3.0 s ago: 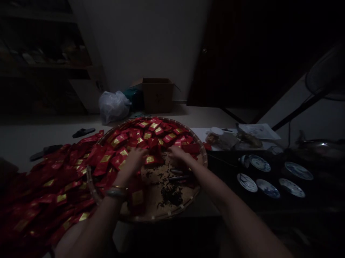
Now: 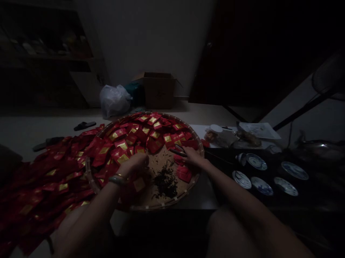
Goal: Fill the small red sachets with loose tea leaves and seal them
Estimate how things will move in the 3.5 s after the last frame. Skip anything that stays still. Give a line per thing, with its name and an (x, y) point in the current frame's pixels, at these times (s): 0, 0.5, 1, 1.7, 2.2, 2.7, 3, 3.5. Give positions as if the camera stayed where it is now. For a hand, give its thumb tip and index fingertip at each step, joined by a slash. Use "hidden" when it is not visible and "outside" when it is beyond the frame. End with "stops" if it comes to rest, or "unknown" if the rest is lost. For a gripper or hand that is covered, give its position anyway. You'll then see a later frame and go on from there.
small red sachet: (184, 173) (184, 173) (184, 173) (184, 173) (182, 172) (162, 165) (152, 164) (147, 172)
pile of loose tea leaves: (165, 183) (157, 188) (161, 189) (165, 191) (163, 192) stops
right hand: (180, 159)/(179, 151) (159, 178)/(152, 177) (149, 196)/(147, 190) (172, 192)/(165, 182) (177, 162)/(177, 160) (166, 175)/(164, 178) (159, 169)/(159, 153) (159, 163)/(154, 153)

